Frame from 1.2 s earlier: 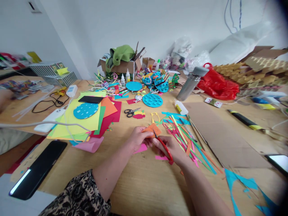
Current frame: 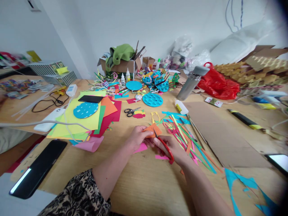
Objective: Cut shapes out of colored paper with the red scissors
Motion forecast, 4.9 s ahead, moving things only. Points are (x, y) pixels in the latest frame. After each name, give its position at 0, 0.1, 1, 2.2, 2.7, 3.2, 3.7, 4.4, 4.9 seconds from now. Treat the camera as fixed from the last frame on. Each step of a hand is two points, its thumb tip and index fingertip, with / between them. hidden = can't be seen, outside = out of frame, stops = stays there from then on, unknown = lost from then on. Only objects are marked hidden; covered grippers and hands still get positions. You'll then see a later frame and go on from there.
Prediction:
small orange paper piece: (153, 131) (153, 131) (153, 132) (156, 135) (155, 134) (156, 134) (156, 137) stops
left hand: (154, 134)/(153, 135) (154, 134)/(153, 135) (152, 127)/(151, 130) (156, 134)/(151, 135) stops
right hand: (150, 141)/(157, 149) (150, 141)/(157, 149) (151, 141)/(161, 150) (156, 136)/(159, 151) (158, 138)/(158, 149) (158, 142)/(158, 150) (152, 156)/(155, 150) (151, 151)/(154, 148) (150, 150)/(155, 148)

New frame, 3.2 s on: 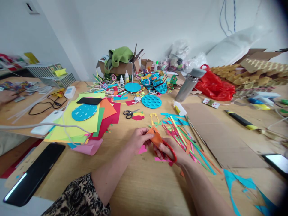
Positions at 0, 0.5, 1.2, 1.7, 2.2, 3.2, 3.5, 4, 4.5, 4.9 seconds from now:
right hand: (157, 144)/(157, 152) (152, 158)/(155, 152) (150, 153)/(154, 151) (150, 153)/(154, 151) (151, 152)/(153, 150) (151, 149)/(153, 150) stops

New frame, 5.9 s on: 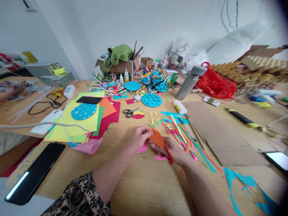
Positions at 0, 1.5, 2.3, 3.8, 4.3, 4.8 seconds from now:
small orange paper piece: (156, 138) (155, 139) (155, 140) (149, 137) stops
right hand: (149, 148)/(153, 150) (149, 149)/(155, 149) (150, 150)/(156, 149) (151, 140)/(156, 148) stops

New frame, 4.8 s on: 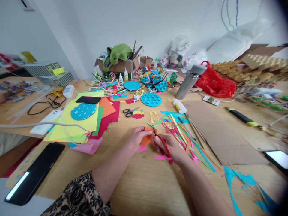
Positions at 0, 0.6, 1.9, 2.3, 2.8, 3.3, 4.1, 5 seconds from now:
small orange paper piece: (148, 137) (146, 134) (146, 135) (146, 135) (146, 135) (148, 125) (144, 126) (145, 126)
right hand: (150, 139)/(157, 147) (151, 140)/(157, 149) (152, 146)/(159, 150) (150, 146)/(161, 150) (152, 143)/(162, 150) (156, 132)/(158, 145) (149, 137)/(154, 146) (150, 136)/(154, 146)

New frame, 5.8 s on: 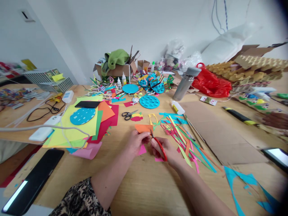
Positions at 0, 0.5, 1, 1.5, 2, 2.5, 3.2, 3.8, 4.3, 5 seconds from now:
small orange paper piece: (144, 128) (145, 128) (144, 128) (144, 128) (145, 129) (145, 129) (145, 130) (145, 130) (146, 131) (150, 138)
left hand: (151, 133)/(149, 134) (151, 133)/(148, 134) (151, 133)/(148, 134) (151, 132)/(148, 134) (151, 133)/(148, 135) (151, 133)/(149, 134) (151, 134)/(149, 135) (152, 134)/(148, 135) (146, 127)/(142, 127) (152, 133)/(150, 134)
right hand: (148, 139)/(154, 149) (148, 140)/(154, 150) (147, 140)/(154, 149) (148, 141)/(155, 149) (148, 140)/(155, 150) (149, 139)/(154, 150) (149, 140)/(155, 150) (148, 141)/(157, 150) (152, 138)/(156, 150) (155, 136)/(154, 149)

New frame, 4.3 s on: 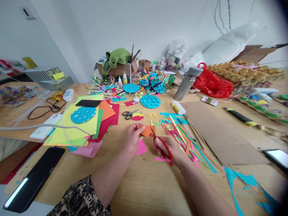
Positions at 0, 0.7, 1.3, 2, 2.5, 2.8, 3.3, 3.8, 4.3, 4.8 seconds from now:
small orange paper piece: (147, 131) (150, 137) (150, 138) (150, 140) stops
left hand: (147, 126)/(142, 126) (153, 132)/(151, 134) stops

